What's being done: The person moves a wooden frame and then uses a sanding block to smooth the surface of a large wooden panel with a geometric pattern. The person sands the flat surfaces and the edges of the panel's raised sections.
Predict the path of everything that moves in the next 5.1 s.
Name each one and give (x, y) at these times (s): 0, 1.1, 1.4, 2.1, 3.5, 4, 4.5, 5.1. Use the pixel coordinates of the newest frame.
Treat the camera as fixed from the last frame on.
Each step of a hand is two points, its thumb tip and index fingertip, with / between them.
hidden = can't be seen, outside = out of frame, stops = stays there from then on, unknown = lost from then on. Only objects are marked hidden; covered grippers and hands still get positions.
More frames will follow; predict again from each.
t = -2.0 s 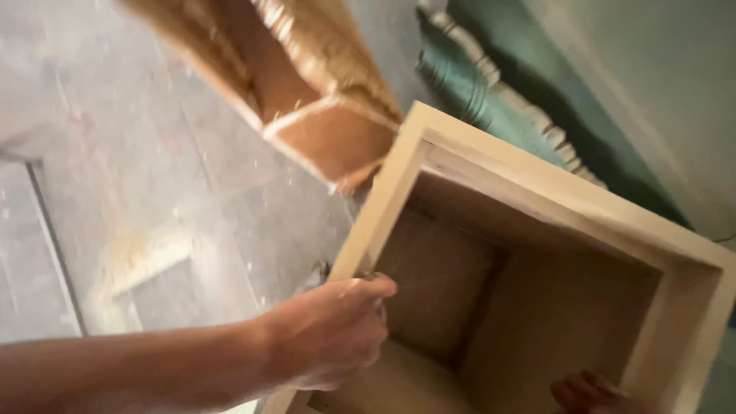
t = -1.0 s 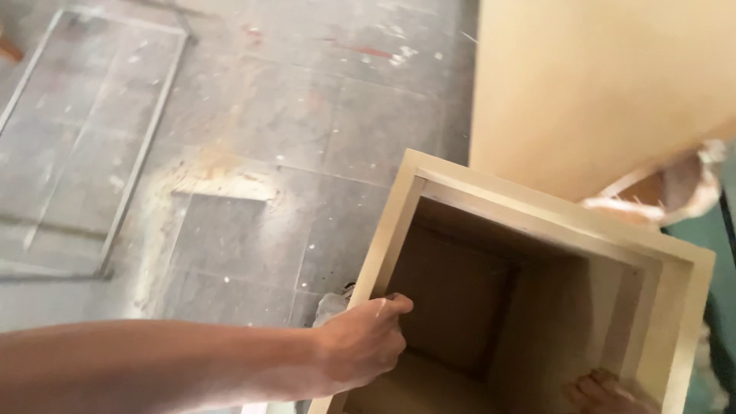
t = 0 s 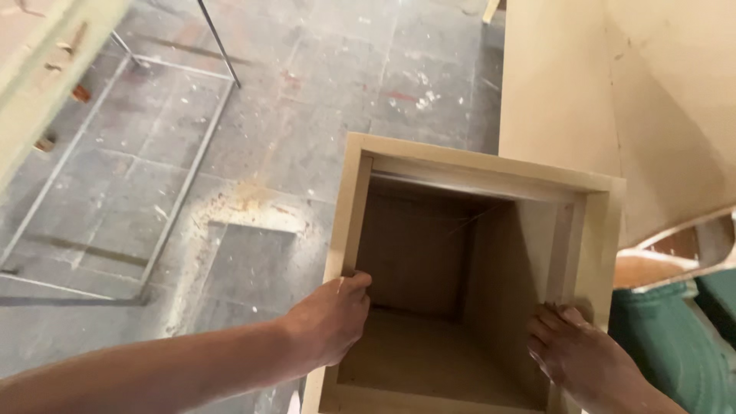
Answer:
open wooden box frame: (462, 287) (445, 182) (465, 198) (461, 247) hidden hidden hidden hidden
left hand: (295, 337)/(312, 329) (368, 163)/(365, 166) (391, 193)/(390, 194) (391, 237)/(389, 239) (225, 178)/(222, 172) (40, 312)/(16, 310) (4, 341)/outside (28, 407)/outside
right hand: (553, 364)/(549, 348) (489, 266)/(492, 258) (497, 266)/(507, 258) (499, 290)/(508, 288) (366, 144)/(369, 144) (64, 203)/(64, 209) (12, 231)/(6, 233) (3, 204)/outside

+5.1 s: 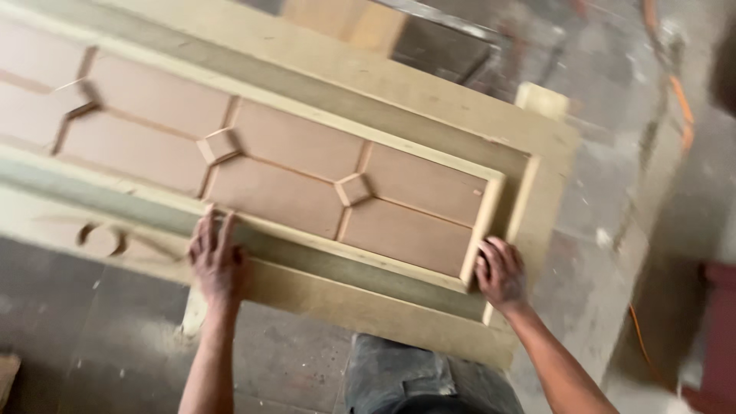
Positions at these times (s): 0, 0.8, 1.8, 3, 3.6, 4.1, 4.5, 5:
folded red and green sandpaper: hidden hidden hidden outside (153, 354) (320, 312) (444, 243) (522, 175)
left hand: (237, 246)/(231, 211) (345, 360)/(333, 324) outside outside (92, 287)/(95, 274) (320, 298)/(324, 298) (383, 189)/(392, 175) (432, 177)/(430, 159)
right hand: (483, 258)/(483, 242) (348, 374)/(337, 342) (386, 343)/(394, 338) (199, 354)/(204, 336) (230, 338)/(238, 315) (326, 315)/(336, 304) (433, 250)/(448, 245) (520, 180)/(523, 167)

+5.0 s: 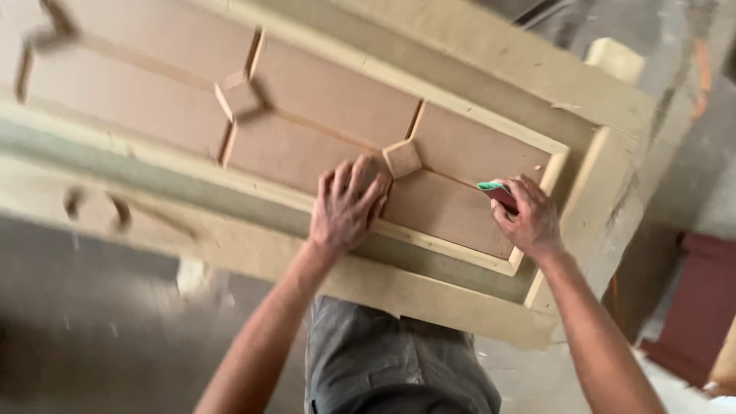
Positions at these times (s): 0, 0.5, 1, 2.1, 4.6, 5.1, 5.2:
folded red and green sandpaper: (498, 194) (458, 169) (440, 160) (459, 195) (401, 154) (391, 144) (411, 163)
left hand: (382, 200)/(381, 176) (331, 170)/(317, 145) (343, 159)/(330, 133) (340, 158)/(330, 140) unknown
right hand: (494, 201)/(501, 184) (443, 178)/(461, 166) (432, 164)/(443, 159) (447, 187)/(452, 181) (398, 153)/(398, 149) (392, 146)/(393, 143) (403, 161)/(405, 157)

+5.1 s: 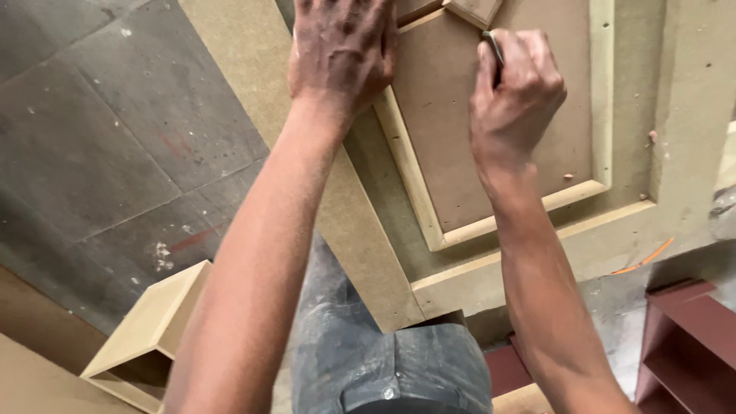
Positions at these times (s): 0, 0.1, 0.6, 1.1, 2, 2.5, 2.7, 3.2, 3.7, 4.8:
folded red and green sandpaper: (492, 52) (501, 100) (504, 138) (502, 151) (491, 97) (495, 77) (516, 119) (530, 151) (541, 178) (587, 236)
right hand: (490, 56)/(496, 51) (492, 90)/(498, 85) (497, 117)/(505, 109) (494, 127)/(499, 120) (489, 95)/(495, 88) (489, 64)/(496, 56) (505, 103)/(510, 97) (528, 152)/(539, 143) (529, 190)/(552, 177) (601, 257)/(612, 263)

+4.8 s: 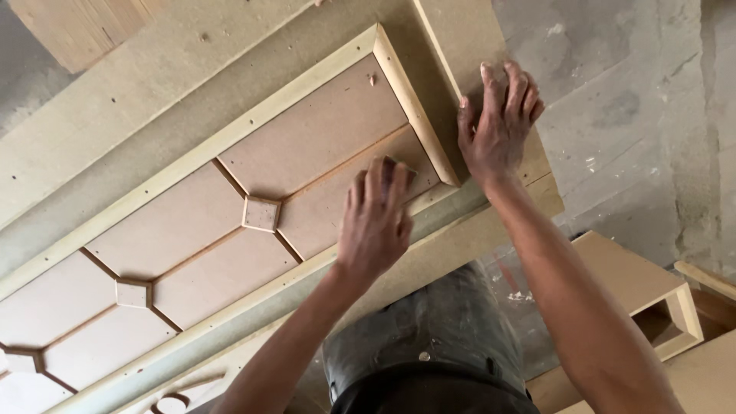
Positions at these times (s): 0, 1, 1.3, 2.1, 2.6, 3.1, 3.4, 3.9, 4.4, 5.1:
folded red and green sandpaper: (400, 175) (379, 159) (379, 156) (380, 147) hidden hidden hidden hidden hidden (286, 289)
left hand: (400, 211)/(402, 168) (381, 154)/(378, 152) (366, 150)/(376, 148) (383, 152)/(373, 145) (396, 132)/(401, 134) (393, 136)/(409, 131) (387, 144)/(389, 146) (364, 158)/(374, 155) (348, 157)/(352, 139) (274, 294)/(287, 292)
right hand: (466, 99)/(486, 70) (465, 108)/(486, 79) (464, 108)/(485, 80) (467, 106)/(487, 78) (462, 110)/(491, 78) (456, 113)/(485, 78) (456, 113)/(484, 79) (460, 110)/(491, 76) (457, 103)/(479, 67) (277, 315)/(284, 282)

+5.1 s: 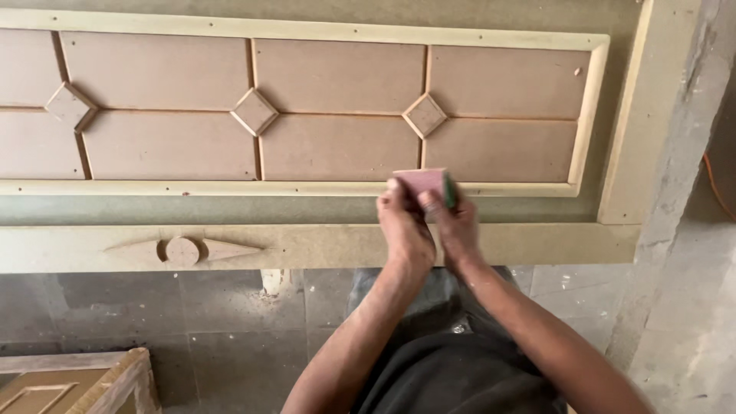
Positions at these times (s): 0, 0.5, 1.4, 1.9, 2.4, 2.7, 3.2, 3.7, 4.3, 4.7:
folded red and green sandpaper: (423, 186) (448, 163) (445, 130) (451, 128) (455, 127) (454, 123) (478, 104) (464, 87) (474, 74) (470, 55)
left hand: (394, 188)/(401, 195) (407, 189)/(407, 180) (380, 180)/(385, 145) (383, 176)/(385, 145) (386, 176)/(387, 144) (384, 179)/(386, 142) (362, 129)/(373, 111) (360, 106)/(353, 85) (360, 100)/(354, 81) (361, 99)/(355, 79)
right hand: (428, 194)/(428, 179) (442, 151)/(459, 153) (431, 125)/(443, 133) (434, 126)/(444, 138) (441, 136)/(453, 144) (440, 133)/(451, 143) (459, 92)/(472, 102) (452, 81)/(466, 86) (464, 68)/(473, 70) (460, 54)/(468, 63)

